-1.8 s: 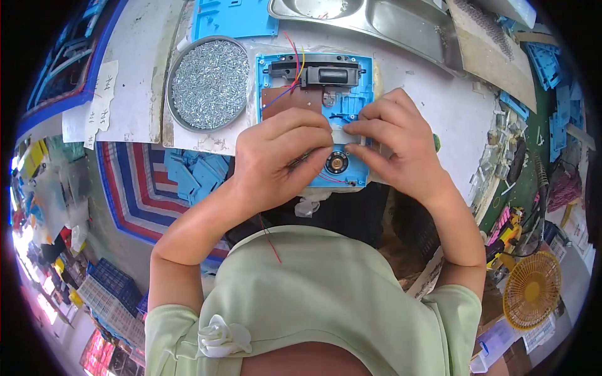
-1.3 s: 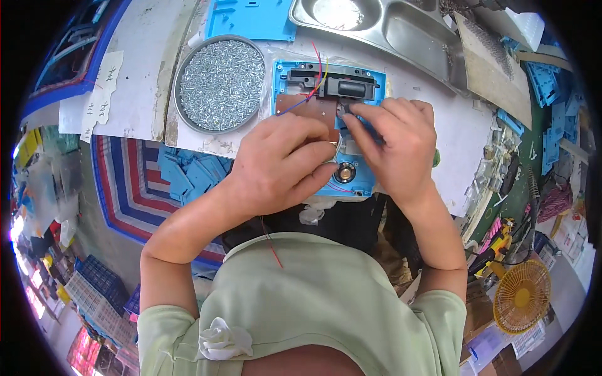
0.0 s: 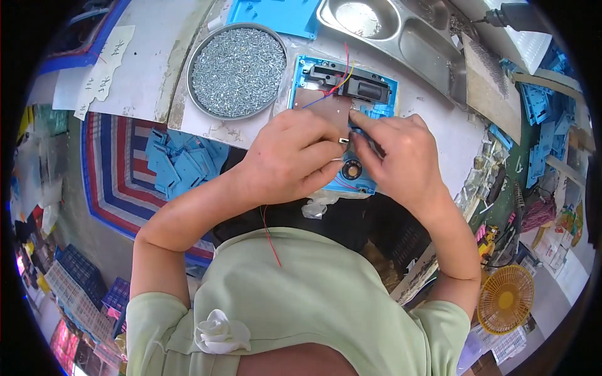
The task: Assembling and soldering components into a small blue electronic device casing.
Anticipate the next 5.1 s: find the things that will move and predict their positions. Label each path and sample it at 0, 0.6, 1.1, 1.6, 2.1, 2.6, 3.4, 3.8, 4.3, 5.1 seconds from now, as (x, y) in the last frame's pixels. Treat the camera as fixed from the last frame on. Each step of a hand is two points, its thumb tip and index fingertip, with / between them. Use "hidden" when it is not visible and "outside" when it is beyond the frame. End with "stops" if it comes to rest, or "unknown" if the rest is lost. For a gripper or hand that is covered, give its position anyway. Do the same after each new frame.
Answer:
small silver motor: hidden hidden hidden (497, 158) (473, 147) (464, 176) (464, 173) (454, 169) (426, 159) (374, 178)
left hand: (329, 163)/(340, 152) (332, 149)/(349, 132) (331, 156)/(357, 142) (322, 151)/(341, 135) (388, 159)/(420, 132) (458, 178)/(451, 170) (459, 36)/(456, 28) (497, 90)/(496, 80) (338, 186)/(349, 178) (353, 192)/(359, 171)
right hand: (362, 137)/(360, 123) (379, 164)/(387, 147) (378, 168)/(383, 145) (495, 161)/(497, 156) (469, 159)/(478, 151) (445, 177)/(471, 155) (448, 177)/(471, 157) (444, 178)/(458, 157) (430, 167)/(430, 145) (366, 197)/(372, 155)

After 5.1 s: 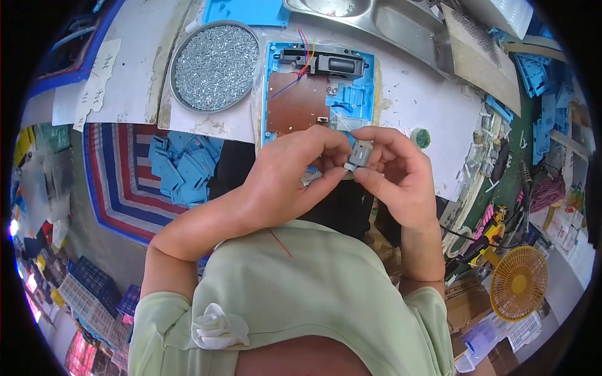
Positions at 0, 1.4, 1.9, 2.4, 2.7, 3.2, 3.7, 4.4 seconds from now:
small silver motor: (359, 155) (405, 114) (360, 98) (359, 97) hidden hidden hidden hidden
left hand: (338, 172)/(341, 149) (334, 139)/(345, 127) (314, 161)/(324, 147) (304, 80)/(299, 69) (309, 75)/(305, 66) (305, 76)/(302, 67) (299, 98)/(295, 92) (295, 105)/(294, 97)
right hand: (353, 176)/(355, 132) (400, 128)/(406, 107) (367, 108)/(368, 91) (370, 101)/(372, 82) (324, 70)/(322, 54) (332, 71)/(328, 61) (321, 80)/(311, 68) (314, 79)/(310, 69)

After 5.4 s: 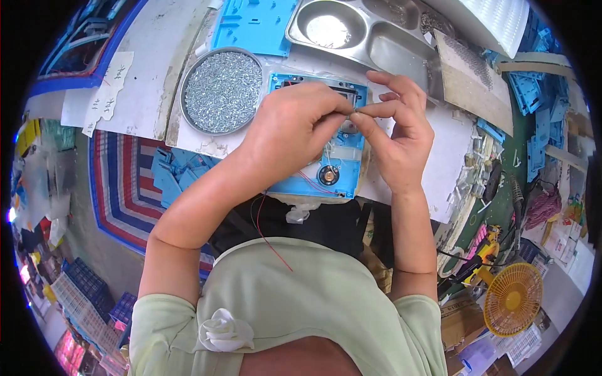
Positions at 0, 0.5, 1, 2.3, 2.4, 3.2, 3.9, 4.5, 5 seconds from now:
black-handled soldering iron: (522, 218) (522, 218) (522, 218) (436, 174) (437, 174) (437, 176) (439, 176) (443, 181) (447, 172)
left hand: (336, 116)/(343, 108) (339, 128)/(345, 123) (340, 135)/(349, 131) (338, 136)/(348, 128) (339, 136)/(349, 129) (338, 138)/(349, 129) (338, 138)/(350, 129) (336, 137)/(348, 129) (340, 130)/(349, 124)
right hand: (352, 120)/(361, 112) (429, 160)/(441, 150) (516, 212)/(511, 211) (390, 192)/(409, 178) (390, 192)/(409, 178) (387, 195)/(408, 180) (392, 193)/(412, 181) (398, 191)/(417, 180) (396, 186)/(416, 175)

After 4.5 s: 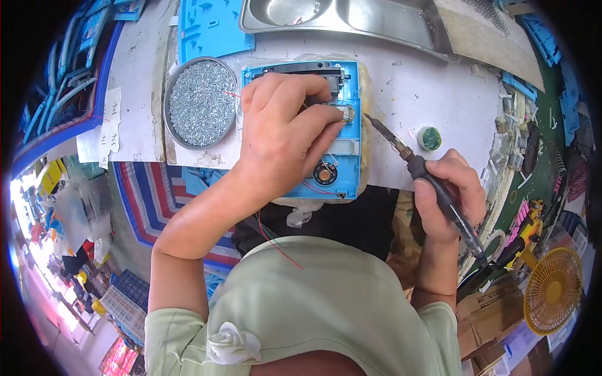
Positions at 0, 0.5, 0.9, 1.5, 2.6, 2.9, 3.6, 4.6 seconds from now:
black-handled soldering iron: (434, 187) (431, 181) (429, 179) (423, 181) (443, 184) (434, 171) (384, 135) (310, 92)
left hand: (327, 124)/(336, 112) (328, 115)/(335, 107) (329, 114)/(337, 106) (328, 117)/(333, 110) (277, 115)/(284, 95) (275, 104)/(277, 94) (264, 122)/(252, 120) (295, 112)/(296, 106)
right hand: (411, 178)/(433, 162) (406, 173)/(430, 156) (401, 173)/(425, 156) (398, 173)/(419, 159) (419, 170)/(441, 157) (419, 164)/(444, 140) (375, 138)/(395, 94) (314, 103)/(320, 53)

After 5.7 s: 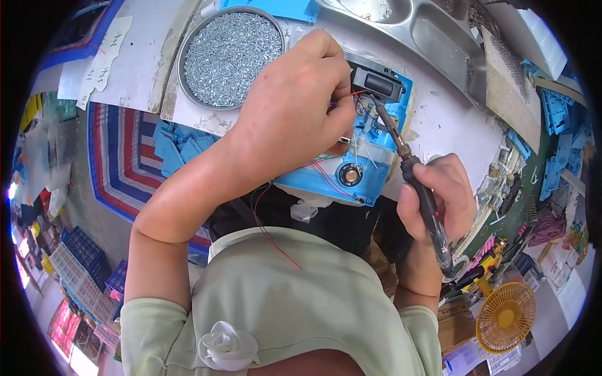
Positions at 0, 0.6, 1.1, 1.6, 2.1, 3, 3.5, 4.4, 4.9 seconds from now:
black-handled soldering iron: (420, 188) (417, 184) (420, 185) (419, 183) (423, 185) (420, 175) (420, 176) (422, 181) (423, 181)
right hand: (399, 179)/(420, 163) (396, 173)/(408, 163) (398, 177)/(412, 164) (396, 173)/(409, 159) (402, 176)/(415, 164) (400, 164)/(412, 148) (400, 164)/(413, 148) (403, 170)/(416, 154) (403, 171)/(416, 155)

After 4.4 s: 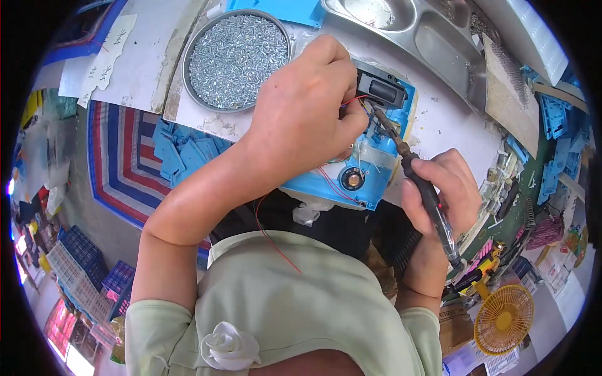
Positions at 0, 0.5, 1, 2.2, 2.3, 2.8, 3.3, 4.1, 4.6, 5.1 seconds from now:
black-handled soldering iron: (422, 185) (424, 186) (432, 195) (427, 223) (426, 221) (424, 219) (430, 221) (441, 222) (439, 225) (438, 226)
left hand: (349, 101)/(340, 98) (348, 100)/(338, 96) (347, 111)/(348, 98) (341, 155)/(348, 150) (341, 155)/(351, 149) (342, 158)/(357, 151) (340, 159)/(353, 153) (340, 166)/(352, 160) (333, 167)/(343, 160) (329, 169)/(345, 160)
right hand: (404, 175)/(418, 159) (404, 176)/(418, 161) (413, 189)/(432, 172) (411, 226)/(421, 205) (410, 225)/(419, 203) (407, 222)/(414, 202) (415, 227)/(425, 203) (430, 230)/(439, 203) (424, 231)/(436, 206) (421, 233)/(434, 209)

